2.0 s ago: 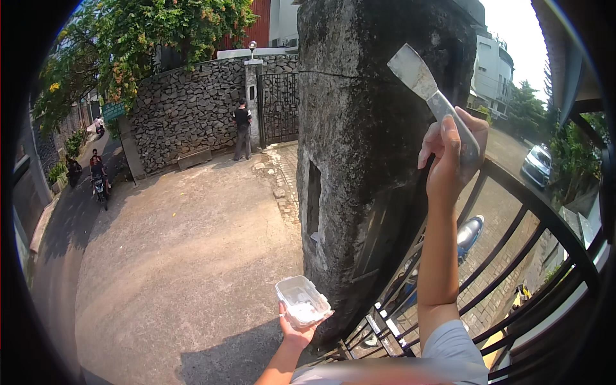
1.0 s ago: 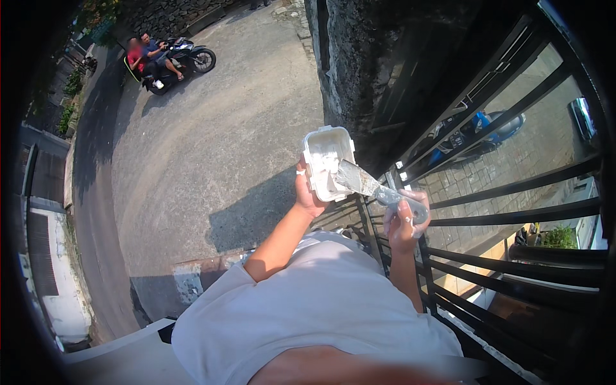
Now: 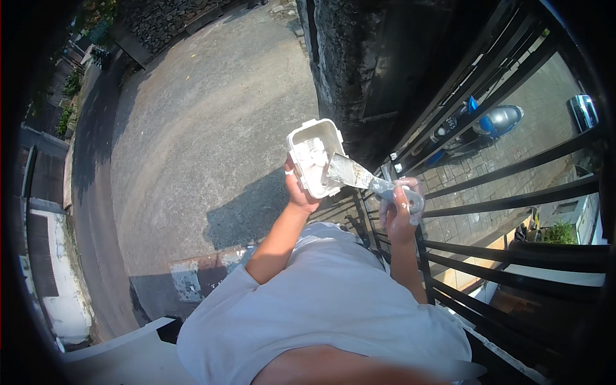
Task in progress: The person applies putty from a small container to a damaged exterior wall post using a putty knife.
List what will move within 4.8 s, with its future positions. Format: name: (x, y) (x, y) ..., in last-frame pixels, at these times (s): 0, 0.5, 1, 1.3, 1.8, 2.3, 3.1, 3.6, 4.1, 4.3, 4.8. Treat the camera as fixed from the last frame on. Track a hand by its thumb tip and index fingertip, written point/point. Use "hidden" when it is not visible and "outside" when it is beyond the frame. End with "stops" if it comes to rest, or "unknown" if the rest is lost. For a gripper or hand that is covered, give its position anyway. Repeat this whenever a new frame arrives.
putty knife with grey handle: (373, 184) (371, 179) (367, 172) (368, 170) (386, 163) (428, 95) (409, 3) hidden hidden hidden hidden
small white plastic putty container: (317, 158) (317, 157) (327, 164) (337, 167) (331, 164) (334, 144) (303, 123) (330, 139) (322, 140) (315, 134) (302, 130)
left hand: (285, 155)/(314, 140) (281, 156)/(312, 138) (295, 154)/(327, 144) (306, 156)/(338, 149) (301, 154)/(330, 146) (307, 131)/(338, 124) (274, 118)/(307, 107) (300, 131)/(336, 123) (291, 135)/(325, 122) (282, 132)/(314, 117) (270, 129)/(302, 113)
right hand: (396, 188)/(397, 184) (389, 185)/(392, 180) (394, 171)/(391, 169) (394, 169)/(389, 169) (418, 171)/(410, 168) (473, 128)/(463, 112) (464, 58)/(455, 28) unknown

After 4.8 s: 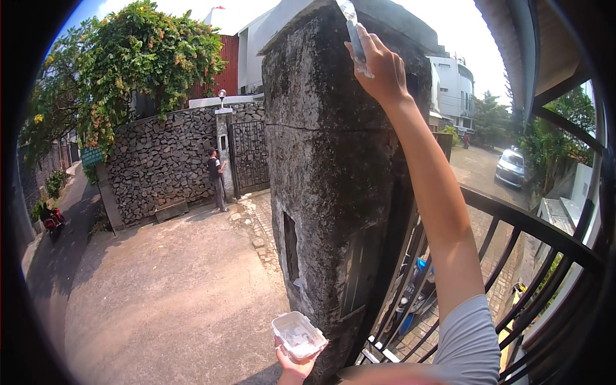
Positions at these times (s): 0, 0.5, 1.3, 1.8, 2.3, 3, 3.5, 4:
putty knife with grey handle: (352, 24) (358, 24) (341, 46) (352, 40) (337, 24) (340, 27) (384, 8) (349, 21)
small white plastic putty container: (299, 336) (303, 334) (309, 331) (301, 333) (301, 337) (301, 342) (302, 340) (288, 346)
left hand: (274, 337)/(296, 323) (277, 333)/(302, 322) (284, 329)/(308, 319) (276, 331)/(300, 320) (275, 338)/(299, 326) (276, 341)/(299, 330) (275, 341)/(298, 329) (262, 350)/(282, 336)
right hand: (350, 47)/(357, 26) (357, 49)/(364, 26) (334, 40)/(337, 15) (345, 64)/(348, 39) (332, 50)/(341, 24) (334, 52)/(341, 28) (400, 17)/(385, 14) (363, 35)/(354, 40)

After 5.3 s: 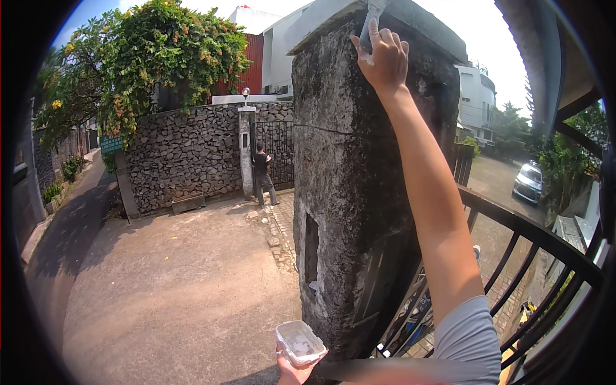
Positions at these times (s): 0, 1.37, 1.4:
putty knife with grey handle: (372, 17) (405, 267) (396, 286)
small white plastic putty container: (300, 344) (317, 348) (317, 348)
left hand: (276, 341)/(298, 331) (293, 342)/(318, 336) (294, 342)/(318, 336)
right hand: (354, 38)/(371, 23) (411, 288)/(417, 270) (405, 312)/(407, 294)

